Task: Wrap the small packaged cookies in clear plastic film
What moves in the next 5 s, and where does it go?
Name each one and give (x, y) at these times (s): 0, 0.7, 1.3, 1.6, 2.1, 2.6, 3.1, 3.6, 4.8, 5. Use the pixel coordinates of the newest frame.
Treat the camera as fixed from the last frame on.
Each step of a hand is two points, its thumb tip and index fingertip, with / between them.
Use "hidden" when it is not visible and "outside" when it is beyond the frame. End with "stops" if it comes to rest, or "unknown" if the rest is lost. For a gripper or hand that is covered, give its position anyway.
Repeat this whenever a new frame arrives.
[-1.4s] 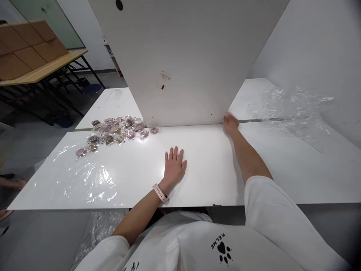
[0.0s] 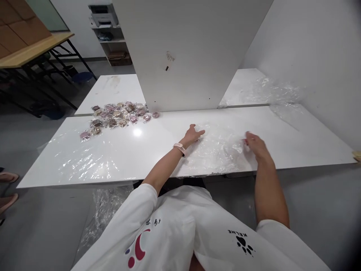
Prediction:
clear plastic film sheet: (219, 149) (209, 137) (183, 146) (176, 146) (184, 149) (180, 147) stops
yellow packaged cookie: hidden hidden hidden hidden hidden hidden hidden (132, 126) (185, 161) (185, 161)
left hand: (206, 132)/(195, 124) (140, 141)/(139, 117) (154, 141)/(151, 126) (158, 135)/(159, 123) (197, 141)/(198, 131) (144, 116)/(139, 110) (143, 125)/(140, 119) (141, 128)/(142, 122) (182, 180)/(178, 155) (162, 188)/(166, 174)

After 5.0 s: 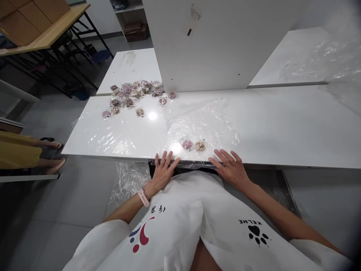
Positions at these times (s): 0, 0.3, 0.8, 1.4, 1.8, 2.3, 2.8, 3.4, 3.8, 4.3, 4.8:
clear plastic film sheet: (202, 132) (201, 132) (200, 130) (200, 126) (199, 128) (198, 129) (193, 128) (196, 128) (196, 124) (199, 124) (207, 124)
yellow packaged cookie: (200, 145) (200, 145) (200, 145) (200, 145) (198, 143) (200, 139) (199, 138) (199, 131) stops
pink packaged cookie: (187, 145) (187, 145) (187, 145) (187, 145) (186, 141) (187, 138) (186, 136) (187, 130) (185, 128) (183, 127) hidden
left hand: (174, 169)/(179, 157) (165, 162)/(168, 159) (173, 162)/(174, 151) (180, 153)/(186, 144) (186, 142)/(188, 138) (180, 141)/(187, 136) (145, 125)/(150, 122) (187, 127)/(184, 128) (186, 134)/(185, 135) (177, 123)/(178, 119) (192, 133)/(195, 124)
right hand: (216, 167)/(208, 157) (216, 165)/(209, 164) (214, 145)/(214, 149) (208, 150)/(201, 143) (205, 145)/(199, 140) (206, 142)/(203, 135) (202, 143)/(198, 135) (204, 127)/(203, 132) (195, 133)/(192, 125) (194, 137)/(189, 128) (219, 137)/(217, 133)

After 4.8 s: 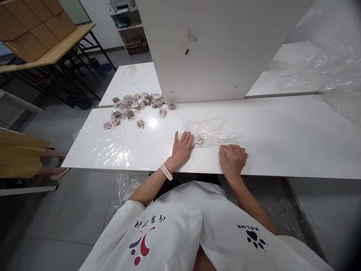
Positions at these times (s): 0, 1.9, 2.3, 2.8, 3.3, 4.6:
clear plastic film sheet: (208, 135) (262, 101) (254, 92) stops
clear plastic film sheet: hidden hidden hidden (360, 102) hidden (192, 144)
left hand: (192, 144)/(195, 135) (183, 128)/(185, 127) (183, 129)/(186, 127) (183, 130)/(185, 128) (183, 130)/(185, 129) (147, 154)/(145, 148)
right hand: (220, 148)/(218, 144) (270, 97)/(270, 92) (263, 87)/(270, 81) (336, 120)/(333, 116) unknown

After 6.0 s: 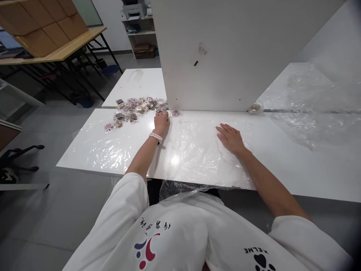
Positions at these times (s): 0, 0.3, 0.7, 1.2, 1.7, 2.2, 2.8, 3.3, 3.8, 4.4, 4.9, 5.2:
clear plastic film sheet: (203, 152) (203, 152) (203, 152) (212, 154) (218, 151) (215, 145) (215, 148) (209, 145) (216, 144) (229, 149) (209, 140) (210, 147)
golden-brown packaged cookie: (143, 127) (143, 127) (143, 127) (143, 127) (143, 127) (170, 139) (198, 152) (198, 144) (198, 144) hidden hidden hidden
pink packaged cookie: (166, 115) (171, 121) (189, 138) (217, 163) (217, 163) (216, 160) (213, 155) (212, 150) (213, 150) (214, 151) hidden hidden
left hand: (167, 119)/(169, 116) (174, 124)/(176, 118) (220, 174)/(223, 156) (166, 191)/(165, 189) (171, 156)/(180, 158) (207, 169)/(213, 159) (200, 152)/(198, 147) (199, 141)/(195, 141) (185, 144)/(187, 145) (207, 153)/(214, 150) (207, 156)/(212, 156) (204, 158)/(211, 152)
right hand: (220, 133)/(217, 127) (220, 133)/(217, 127) (219, 133)/(217, 126) (243, 190)/(234, 198) (229, 170)/(223, 170) (216, 166)/(214, 153) (220, 154)/(221, 150) (217, 145)/(217, 148) (204, 154)/(198, 146) (222, 166)/(217, 160) (210, 146)/(205, 144) (207, 163)/(204, 150)

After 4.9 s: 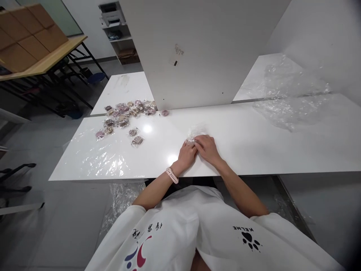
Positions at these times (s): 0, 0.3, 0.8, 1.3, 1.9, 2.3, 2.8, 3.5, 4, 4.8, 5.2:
clear plastic film sheet: (198, 135) (199, 142) (201, 138) (211, 128) (238, 99) (238, 100) (238, 100) (238, 100) (238, 100) (238, 100) hidden
clear plastic film sheet: hidden hidden hidden hidden hidden (285, 126) (194, 164) (175, 163) (183, 153) stops
crumpled heap of clear film: (290, 96) (290, 96) (290, 96) (290, 96) (290, 96) (293, 97) (269, 142) (275, 136) (268, 137) (288, 131) (282, 133)
round packaged cookie: (133, 132) (133, 132) (133, 132) (133, 132) (133, 132) (133, 132) (133, 132) (133, 132) (133, 132) (142, 131) (197, 157)
left hand: (198, 150)/(202, 150) (195, 152)/(200, 146) (199, 134)/(197, 136) (187, 129)/(190, 127) stops
right hand: (198, 141)/(195, 140) (198, 158)/(194, 145) (205, 136)/(204, 133) (218, 131)/(215, 125) (238, 101)/(244, 91) (255, 135)/(251, 137) (171, 210)/(168, 211) (244, 140)/(242, 135) (198, 146)/(194, 139) (254, 125)/(255, 118) (209, 166)/(206, 155)

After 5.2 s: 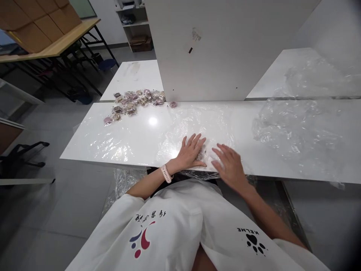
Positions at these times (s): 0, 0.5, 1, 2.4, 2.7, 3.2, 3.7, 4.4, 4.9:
clear plastic film sheet: (197, 139) (200, 142) (195, 135) (194, 138) (192, 136) (187, 134) (194, 132) (169, 134) (190, 139)
round packaged cookie: (201, 151) (199, 152) hidden hidden hidden (190, 135) hidden hidden hidden
square brown packaged cookie: hidden (195, 155) hidden hidden hidden (184, 134) hidden hidden hidden
left hand: (209, 167)/(208, 143) (179, 158)/(179, 160) (199, 159)/(206, 151) (192, 141)/(185, 143) (191, 147)/(196, 141) (176, 131)/(173, 129) (191, 142)/(195, 131) (172, 152)/(170, 147) (190, 141)/(192, 133)
right hand: (213, 161)/(212, 149) (212, 165)/(212, 166) (212, 143)/(214, 148) (199, 143)/(207, 151) (197, 137)/(201, 140) (194, 132)/(200, 138) (205, 142)/(205, 139) (185, 139)/(180, 140) (186, 138)/(186, 135)

